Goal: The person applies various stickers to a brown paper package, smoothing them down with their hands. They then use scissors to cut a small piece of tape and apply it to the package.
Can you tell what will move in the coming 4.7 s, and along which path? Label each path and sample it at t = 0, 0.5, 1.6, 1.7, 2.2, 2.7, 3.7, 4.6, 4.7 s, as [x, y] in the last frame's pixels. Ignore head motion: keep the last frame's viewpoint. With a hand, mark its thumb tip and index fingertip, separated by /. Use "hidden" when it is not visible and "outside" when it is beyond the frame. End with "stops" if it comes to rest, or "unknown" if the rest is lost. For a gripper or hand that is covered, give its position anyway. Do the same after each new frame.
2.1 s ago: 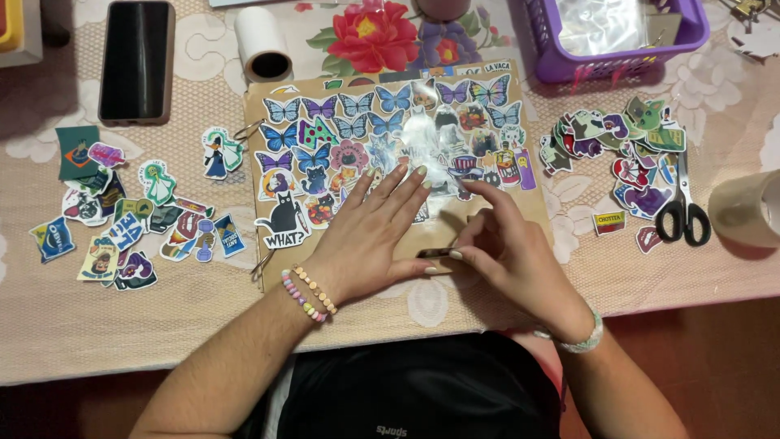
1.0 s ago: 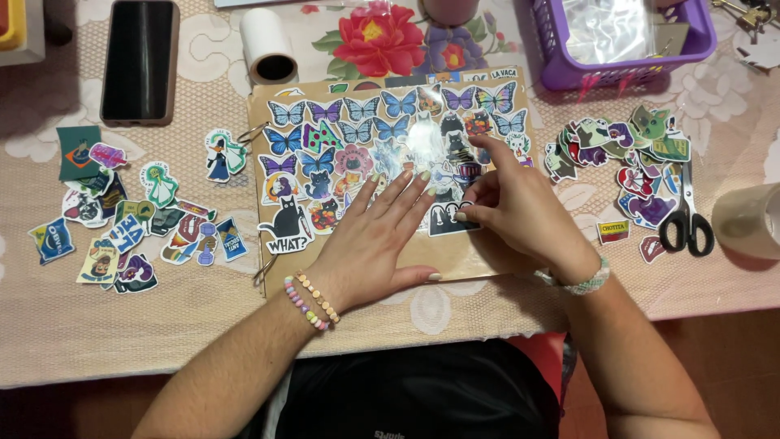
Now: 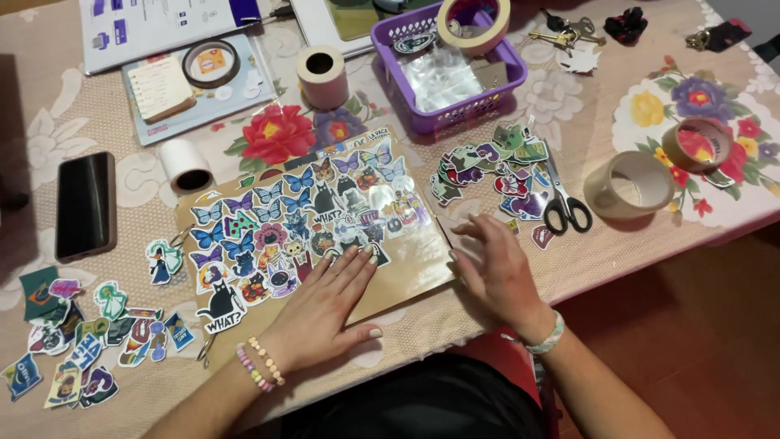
pale green and gray cartoon sticker: [464, 159] [464, 159] hidden hidden [480, 160] [352, 302] [331, 342] [241, 340] [239, 342]
left hand: [382, 328]/[376, 261] [383, 271]/[388, 222] [245, 251]/[224, 182] [245, 255]/[218, 190] [153, 316]/[121, 293] [330, 322]/[331, 306] [310, 362]/[322, 347] [255, 389]/[233, 383] [265, 385]/[239, 375]
right hand: [453, 253]/[470, 214] [516, 129]/[537, 87] [478, 170]/[472, 121] [477, 169]/[471, 120] [490, 170]/[495, 127] [384, 304]/[380, 297] [356, 344]/[346, 331] [257, 328]/[257, 317] [255, 331]/[254, 320]

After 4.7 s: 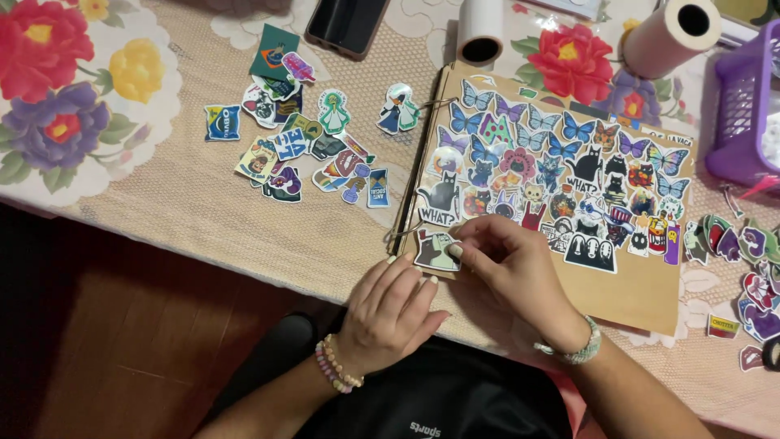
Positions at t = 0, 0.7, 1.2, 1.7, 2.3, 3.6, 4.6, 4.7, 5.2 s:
pale green and gray cartoon sticker: [436, 250] [434, 245] [437, 244] [463, 253] hidden [465, 257] stops
small piece of clear tape: hidden hidden hidden hidden hidden hidden [779, 197] [775, 198] outside
left hand: [449, 310]/[433, 284] [449, 314]/[433, 271] [454, 320]/[437, 260] [461, 290]/[439, 258] [567, 262]/[554, 239] [708, 108]/[695, 114] [724, 194]/[711, 193] [722, 192]/[710, 192] outside
right hand: [453, 250]/[456, 238] [451, 245]/[450, 239] [458, 256]/[459, 250] [591, 322]/[593, 310] [682, 330]/[690, 325] outside outside outside outside

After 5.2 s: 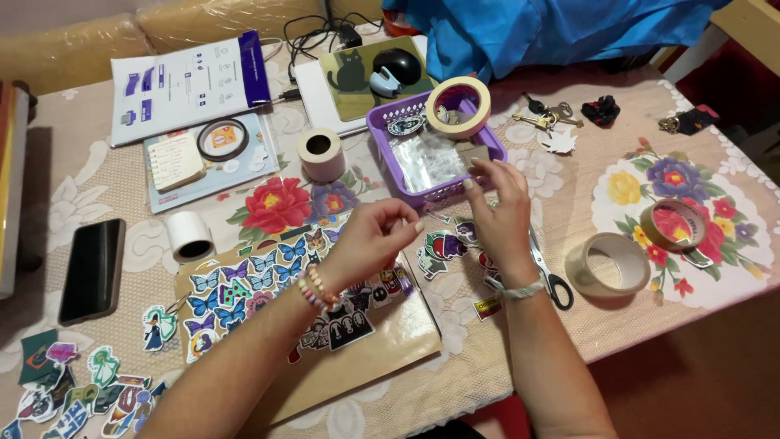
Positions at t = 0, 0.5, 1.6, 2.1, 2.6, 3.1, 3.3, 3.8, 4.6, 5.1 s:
black-handled scissors: [545, 273] [545, 273] [545, 273] [545, 273] [546, 271] [515, 308] [407, 389] [397, 386] [384, 380] [377, 372]
small piece of clear tape: [433, 215] [405, 272] [380, 301] [369, 319] [363, 314] [348, 315] [337, 330] [335, 326] [328, 334] [328, 332]
left hand: [414, 231]/[419, 228] [389, 278]/[388, 275] [364, 310]/[364, 300] [359, 318]/[355, 313] [347, 317]/[352, 312] [331, 326]/[341, 315] [318, 336]/[316, 340] [317, 336]/[314, 339] [310, 344]/[310, 348] [311, 340]/[310, 346]
right hand: [474, 190]/[470, 168] [414, 266]/[418, 261] [441, 318]/[414, 296] [572, 281]/[613, 223] [543, 295]/[560, 277] [482, 350]/[492, 317] [375, 438]/[392, 395] [367, 408]/[383, 396] [356, 401]/[369, 387] [351, 392]/[368, 386]

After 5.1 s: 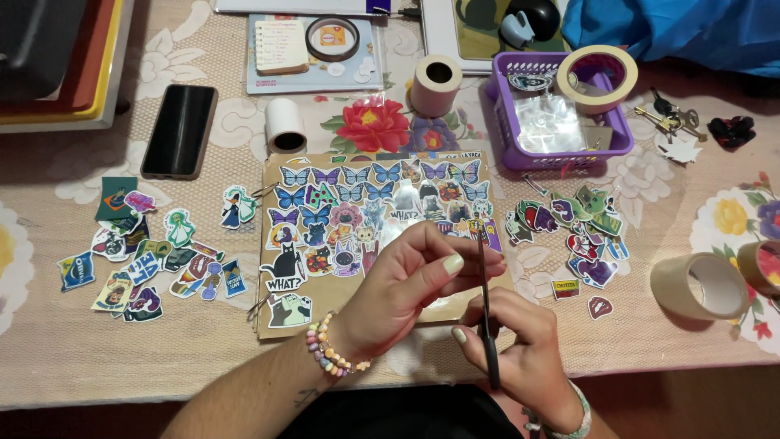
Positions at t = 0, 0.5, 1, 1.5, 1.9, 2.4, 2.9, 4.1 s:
black-handled scissors: [486, 317] [474, 320] [576, 291] [542, 290] [611, 335] stops
small piece of clear tape: [475, 261] [482, 259] [472, 251] [454, 273] [454, 282] [457, 283] [460, 280] [440, 269]
left hand: [456, 264]/[449, 270] [468, 263]/[445, 205] [462, 254]/[433, 196] [447, 279]/[428, 231] [441, 279]/[417, 226] [442, 283]/[418, 231] [443, 282]/[420, 231] [428, 279]/[387, 212]
right hand: [455, 328]/[469, 329] [448, 328]/[466, 333] [564, 323]/[576, 292] [533, 287]/[540, 283] [465, 293]/[480, 270] [469, 294]/[480, 273] [466, 293]/[482, 265] [480, 289]/[484, 287]

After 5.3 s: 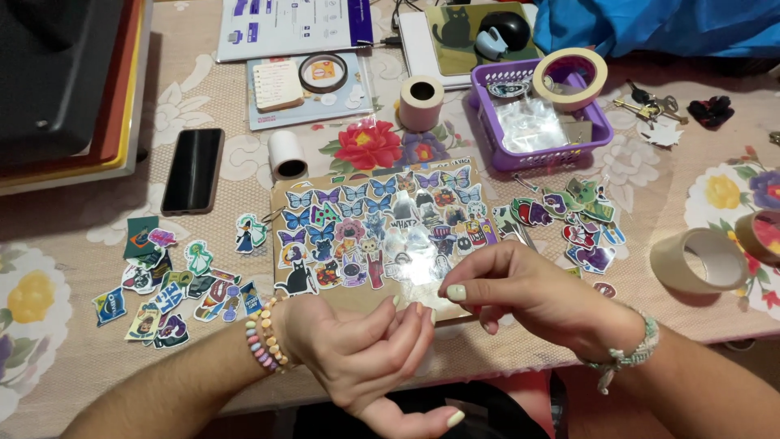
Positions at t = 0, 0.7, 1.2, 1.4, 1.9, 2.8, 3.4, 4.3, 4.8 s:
black-handled scissors: [524, 234] [524, 234] hidden hidden hidden [544, 248] [567, 270] [489, 279] [490, 285]
small piece of clear tape: [429, 299] [432, 282] [431, 279] [429, 285] [432, 276] [424, 275] [424, 266] [466, 274] [464, 277]
left hand: [422, 348]/[455, 415] [422, 287]/[395, 217] [426, 281]/[405, 195] [423, 289]/[411, 208] [421, 310]/[399, 205] [418, 280]/[388, 212] [420, 269]/[394, 218] [461, 274]/[420, 218] [455, 275]/[422, 222]
right hand: [452, 296]/[444, 299] [444, 286]/[440, 281] [452, 285]/[444, 277] [461, 297]/[445, 287] [449, 297]/[448, 284] [523, 273]/[542, 234] [563, 317]/[573, 273] [456, 338]/[469, 300] [452, 338]/[462, 310]

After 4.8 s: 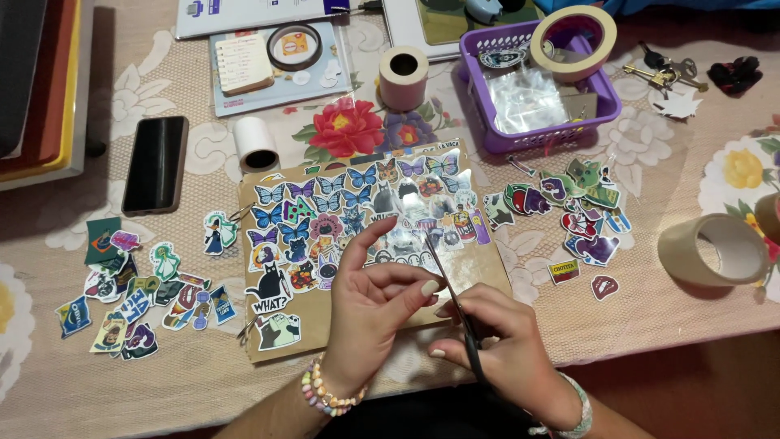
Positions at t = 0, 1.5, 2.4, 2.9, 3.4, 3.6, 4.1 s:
black-handled scissors: [461, 311] [578, 299] [520, 301] stops
green Baby Yoda sticker: [583, 173] [583, 173] [566, 185] [563, 187] [454, 314] [458, 339] [558, 216]
left hand: [430, 286]/[395, 223] [294, 284]/[268, 236] [223, 294]/[186, 255] [272, 318]/[234, 265] [426, 367]/[336, 275] [410, 364]/[336, 283] [281, 412]/[206, 331]
right hand: [431, 351]/[442, 319] [550, 342]/[560, 302] [566, 195]/[573, 173] [578, 182]/[580, 170] [475, 316]/[506, 281] [470, 349]/[489, 322] [581, 218]/[585, 214]

